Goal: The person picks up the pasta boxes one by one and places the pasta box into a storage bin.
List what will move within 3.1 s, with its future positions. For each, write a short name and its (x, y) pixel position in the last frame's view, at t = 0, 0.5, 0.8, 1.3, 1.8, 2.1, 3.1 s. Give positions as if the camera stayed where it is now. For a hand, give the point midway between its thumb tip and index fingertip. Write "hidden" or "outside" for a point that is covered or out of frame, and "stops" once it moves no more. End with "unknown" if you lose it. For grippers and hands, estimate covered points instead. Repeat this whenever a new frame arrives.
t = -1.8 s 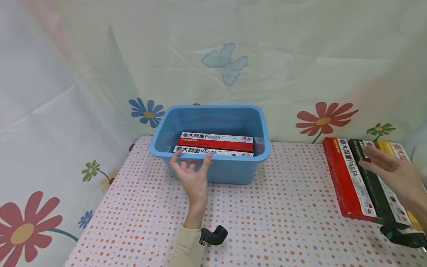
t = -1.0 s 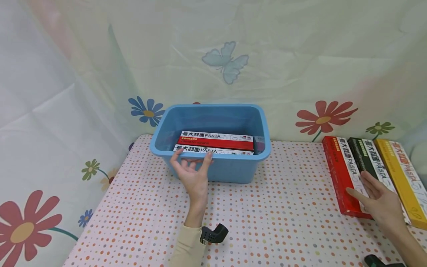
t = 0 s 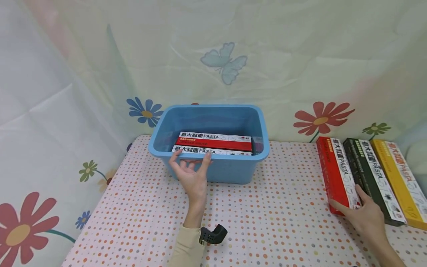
red pasta box: (338, 174) (336, 173) (334, 173) (329, 167) (295, 134) (259, 123) hidden
right hand: (357, 192) (354, 193) (357, 193) (355, 184) (328, 156) (296, 142) unknown

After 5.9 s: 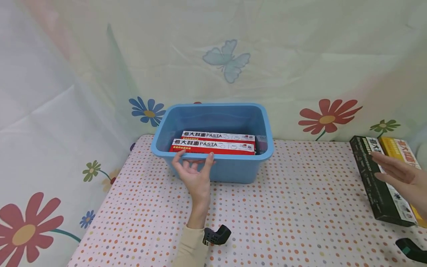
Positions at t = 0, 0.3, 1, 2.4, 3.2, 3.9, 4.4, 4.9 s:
black pasta box: (379, 179) (379, 179) (379, 179) (376, 178) (375, 176) (369, 177) (345, 151) (289, 118)
right hand: (385, 159) (406, 179) (416, 186) (403, 197) (398, 201) (398, 201) (375, 172) (326, 134)

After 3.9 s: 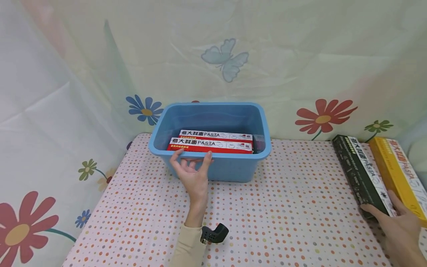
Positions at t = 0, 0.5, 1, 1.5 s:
black pasta box: (363, 176) (340, 151) (286, 118) (232, 122)
right hand: (390, 199) (369, 171) (322, 134) (265, 124)

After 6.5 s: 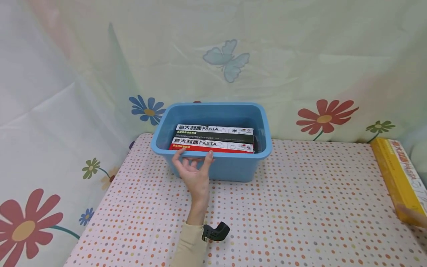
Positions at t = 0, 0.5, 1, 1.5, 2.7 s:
yellow pasta box: (402, 180) (391, 179) (385, 178) (344, 150) (220, 137)

